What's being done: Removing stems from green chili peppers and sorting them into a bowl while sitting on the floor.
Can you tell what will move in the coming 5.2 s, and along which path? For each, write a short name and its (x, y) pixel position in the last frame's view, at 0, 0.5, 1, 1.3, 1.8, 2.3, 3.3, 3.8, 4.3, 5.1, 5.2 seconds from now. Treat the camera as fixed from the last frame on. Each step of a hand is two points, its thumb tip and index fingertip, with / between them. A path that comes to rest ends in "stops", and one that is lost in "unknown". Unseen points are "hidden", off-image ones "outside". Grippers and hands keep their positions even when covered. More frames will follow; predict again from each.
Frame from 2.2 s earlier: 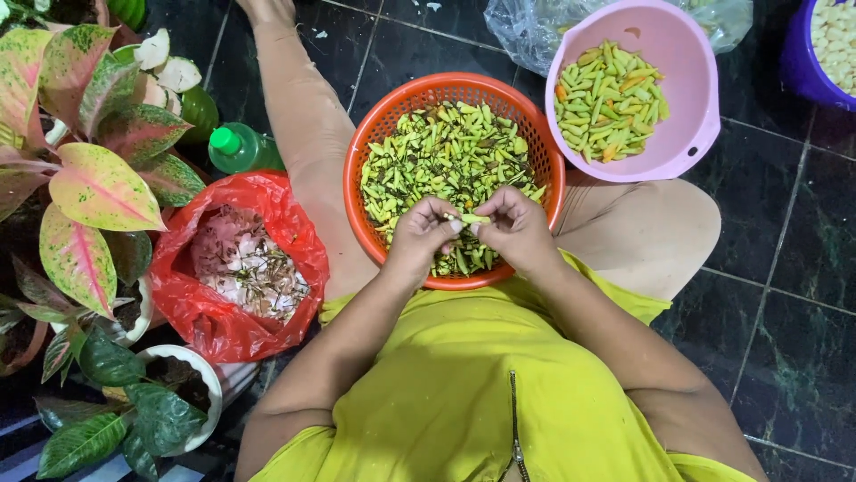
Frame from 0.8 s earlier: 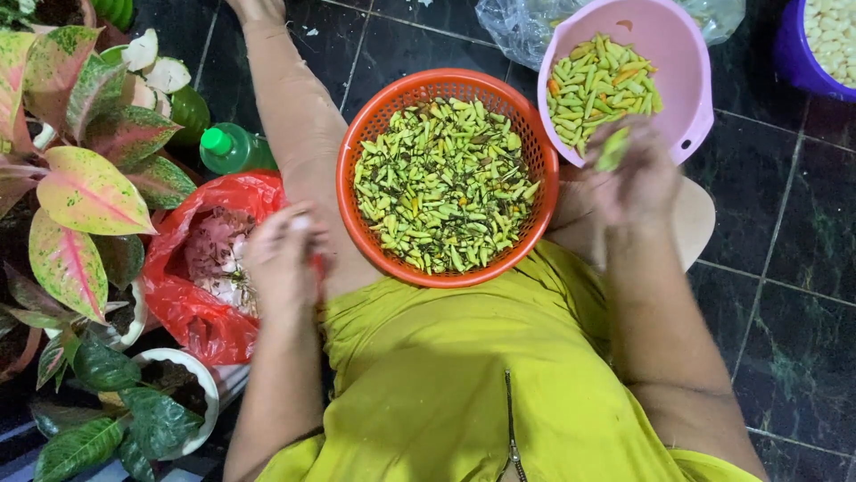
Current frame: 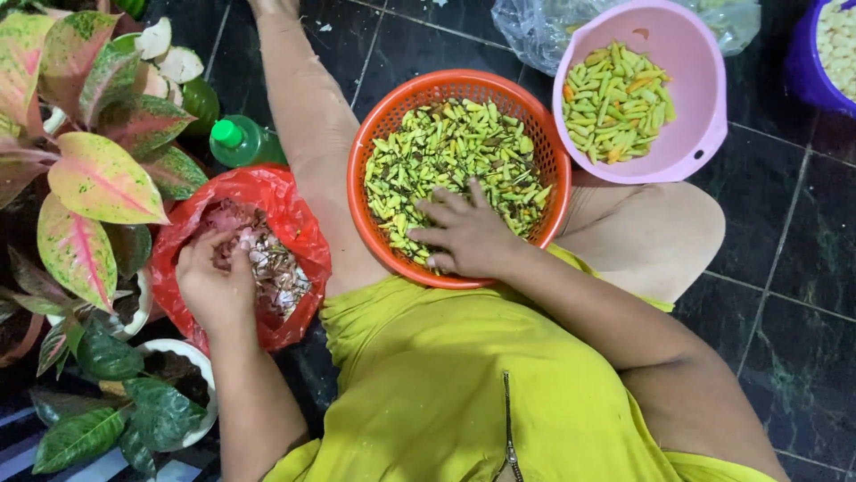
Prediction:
green chili pepper: hidden hidden hidden hidden hidden hidden (501, 182) (477, 218) (518, 198) hidden hidden
left hand: (243, 247)/(229, 239) (219, 248)/(196, 222) (424, 207)/(429, 199) (450, 209)/(444, 204) (472, 239)/(480, 234) (475, 245)/(483, 241) (466, 207)/(472, 201) (468, 221)/(471, 212) (441, 216)/(449, 216) (427, 223)/(432, 222) (429, 223)/(437, 221)
right hand: (427, 262)/(411, 237) (487, 154)/(480, 140) (518, 208)/(509, 200) (511, 226)/(504, 218) (487, 236)/(486, 223) (501, 227)/(498, 222) (499, 187)/(494, 184) (486, 215)/(484, 203) (520, 195)/(515, 191) (501, 169)/(491, 161) (487, 172)/(485, 166)

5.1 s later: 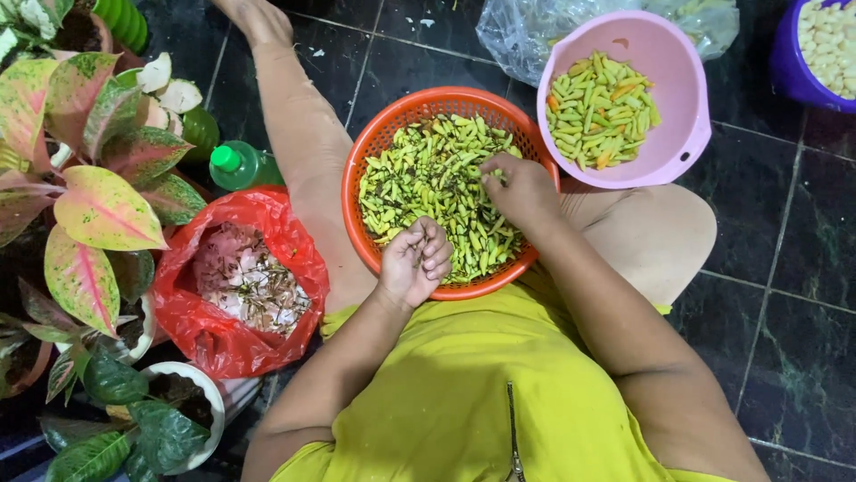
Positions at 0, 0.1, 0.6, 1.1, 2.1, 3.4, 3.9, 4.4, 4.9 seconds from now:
green chili pepper: hidden hidden (492, 185) (456, 235) (465, 228) hidden hidden hidden hidden
green chili pepper: hidden hidden hidden hidden hidden hidden (458, 226) (476, 233) hidden
left hand: (422, 235)/(426, 233) (423, 235)/(431, 232) (415, 226)/(428, 223) (446, 229)/(449, 227) (453, 236)/(460, 239) (419, 222)/(427, 216) (445, 224)/(446, 220) (451, 235)/(454, 235) (417, 231)/(420, 237)
right hand: (491, 179)/(481, 172) (478, 183)/(476, 177) (483, 181)/(479, 177) (457, 239)/(450, 228) (465, 218)/(466, 212) (454, 207)/(451, 193) (458, 233)/(460, 221) (478, 227)/(476, 227) (454, 156)/(459, 163)

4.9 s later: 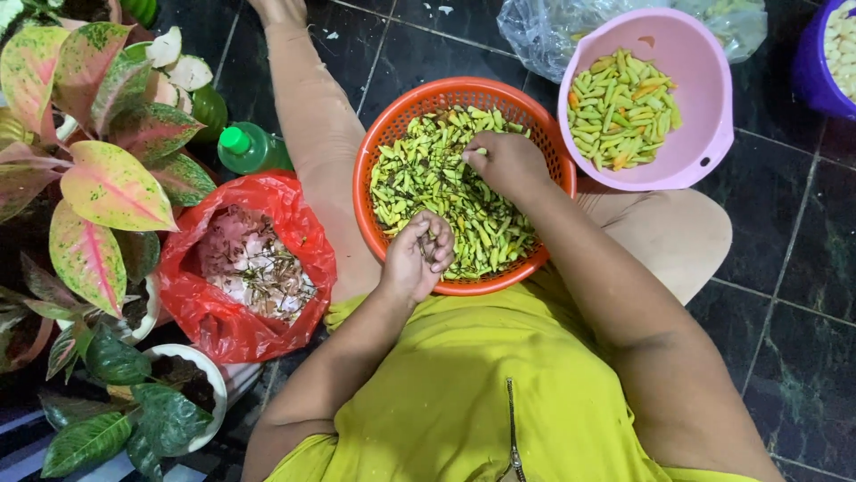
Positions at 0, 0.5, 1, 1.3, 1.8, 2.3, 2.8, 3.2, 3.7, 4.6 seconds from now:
green chili pepper: hidden (489, 152) (465, 224) (464, 230) (466, 232) (542, 218) hidden hidden hidden hidden
bunch of chili stems: (428, 244) (427, 240) hidden hidden hidden (428, 246) (435, 244) (424, 224) (424, 227) (426, 234)
left hand: (429, 224)/(432, 230) (427, 224)/(435, 222) (466, 230)/(463, 227) (461, 224)/(463, 216) (453, 226)/(457, 222) (428, 223)/(426, 238) (442, 229)/(451, 213) (448, 217)/(442, 204) (454, 221)/(451, 227) (422, 223)/(435, 215)
right hand: (469, 149)/(473, 156) (492, 153)/(494, 151) (468, 221)/(464, 220) (468, 234)/(469, 239) (475, 233)/(476, 232) (550, 222)/(546, 209) (499, 155)/(516, 144) (472, 201)/(460, 184) (457, 238)/(462, 229) (500, 132)/(510, 126)

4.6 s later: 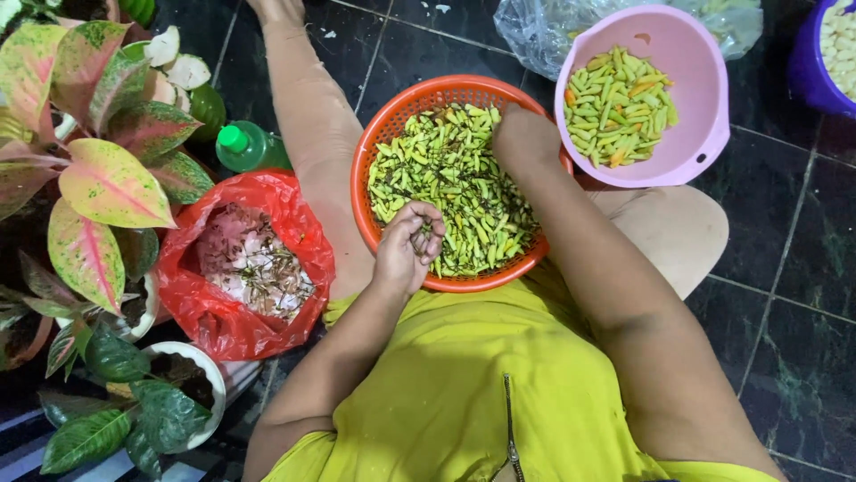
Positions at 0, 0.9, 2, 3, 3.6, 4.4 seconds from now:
left hand: (420, 221)/(434, 213) (431, 214)/(432, 203) (251, 244)/(246, 256) (433, 246)/(436, 225) (438, 249)/(447, 242) (420, 238)/(417, 227)
right hand: (498, 130)/(508, 124) (469, 201)/(471, 195) (625, 114)/(615, 109) (475, 229)/(473, 216) (479, 227)/(473, 222) (466, 244)/(466, 228)

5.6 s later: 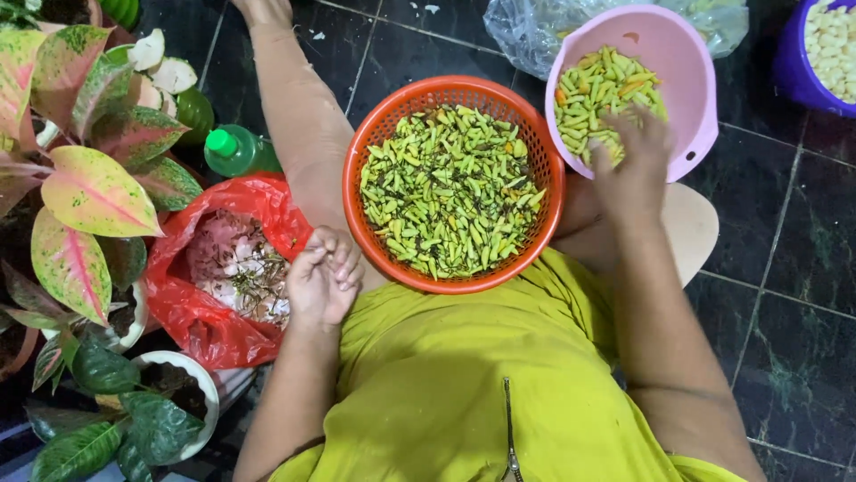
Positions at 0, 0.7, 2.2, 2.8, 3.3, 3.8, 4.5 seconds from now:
green chili pepper: hidden hidden (541, 199) (661, 75) stops
green chili pepper: hidden hidden hidden hidden (482, 243) (474, 257) (475, 268)
left hand: (323, 249)/(327, 249) (402, 247)/(409, 240) (444, 228)/(457, 232) (415, 225)/(421, 228) (456, 241)/(457, 232) (463, 246)/(462, 249) (463, 262)/(463, 263)
right hand: (593, 146)/(603, 117) (473, 248)/(480, 237) (535, 201)/(535, 197) (484, 264)/(498, 252) (484, 254)/(486, 240) (478, 260)/(479, 253) (480, 265)/(477, 273)

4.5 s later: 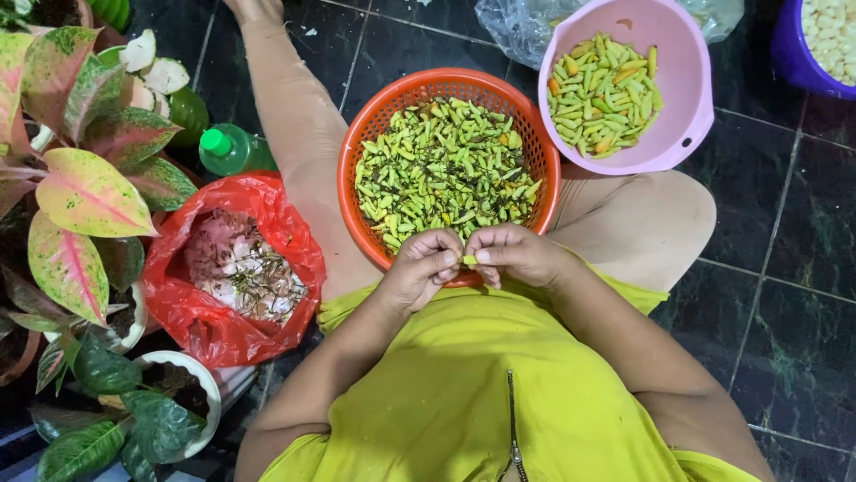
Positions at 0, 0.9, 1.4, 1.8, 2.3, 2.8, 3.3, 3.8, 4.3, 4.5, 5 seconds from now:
green chili pepper: (469, 260) (464, 242) (475, 235) hidden hidden hidden hidden hidden hidden hidden hidden
green chili pepper: hidden hidden hidden hidden hidden hidden hidden hidden (478, 221) (479, 227) (465, 237)
left hand: (457, 255)/(458, 255) (450, 239)/(458, 233) (455, 242)/(457, 237) (390, 213)/(394, 232) (399, 216)/(403, 215) (452, 231)/(458, 227) (454, 237)/(457, 232) (392, 217)/(393, 230) (431, 232)/(436, 224) (455, 240)/(460, 231) (457, 245)/(462, 236)
right hand: (474, 256)/(472, 265) (470, 239)/(479, 247) (491, 224)/(486, 239) (609, 131)/(644, 85) (471, 222)/(472, 215) (472, 221)/(458, 216) (475, 217)/(465, 211) (528, 193)/(527, 195) (485, 230)/(479, 212) (476, 237)/(474, 220) (472, 230)/(475, 227)

